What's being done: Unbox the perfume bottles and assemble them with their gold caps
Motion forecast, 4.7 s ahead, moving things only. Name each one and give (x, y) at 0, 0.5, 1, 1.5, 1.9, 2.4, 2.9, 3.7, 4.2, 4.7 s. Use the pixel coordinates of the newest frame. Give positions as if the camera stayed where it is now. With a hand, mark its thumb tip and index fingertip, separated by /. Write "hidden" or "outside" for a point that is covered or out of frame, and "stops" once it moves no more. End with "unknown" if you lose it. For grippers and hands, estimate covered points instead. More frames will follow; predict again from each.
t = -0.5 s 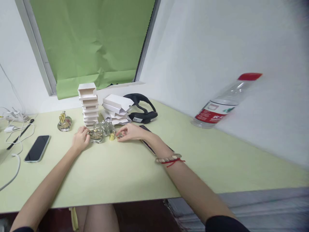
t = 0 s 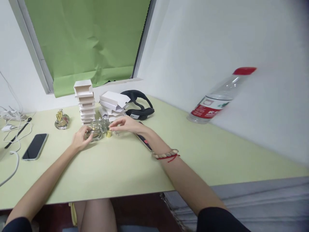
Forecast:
clear glass perfume bottle: (96, 135) (110, 148) (115, 149) (116, 150) (116, 152) (116, 152) (114, 152) (110, 148) (111, 146) (107, 146)
gold perfume cap: (116, 134) (115, 134) (114, 133) (117, 140) (115, 143) (117, 142) (115, 143) (109, 139) (109, 139) (107, 138)
left hand: (92, 135)/(92, 134) (110, 149)/(108, 145) (110, 153)/(108, 148) (113, 156)/(108, 148) (110, 156)/(108, 148) (112, 157)/(107, 151) (112, 156)/(108, 150) (115, 151)/(110, 141) (115, 150)/(110, 141) (112, 149)/(106, 141)
right hand: (110, 133)/(108, 131) (103, 127)/(99, 128) (111, 134)/(110, 132) (114, 142)/(112, 138) (113, 144)/(113, 143) (116, 143)/(116, 142) (113, 148)/(118, 145) (108, 146)/(108, 142) (109, 137)/(104, 137) (107, 134)/(101, 134)

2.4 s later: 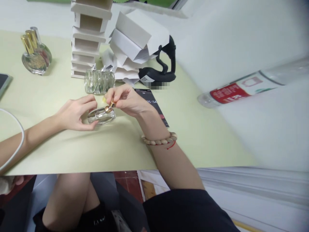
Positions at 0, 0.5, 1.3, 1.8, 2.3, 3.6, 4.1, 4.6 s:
clear glass perfume bottle: (102, 116) (99, 115) (96, 111) (97, 109) (93, 108) (88, 111) stops
gold perfume cap: (111, 105) (108, 107) (100, 99) (101, 100) (98, 96) (100, 95) stops
left hand: (97, 123)/(92, 115) (97, 122)/(93, 113) (103, 116)/(99, 102) (104, 116)/(99, 102) (99, 113)/(93, 101) (89, 112)/(86, 106) stops
right hand: (112, 107)/(108, 105) (105, 114)/(110, 109) (97, 110)/(97, 104) (103, 95)/(93, 95) (101, 90)/(89, 89) (93, 90)/(93, 97) (95, 88)/(96, 97) (94, 91)/(96, 97)

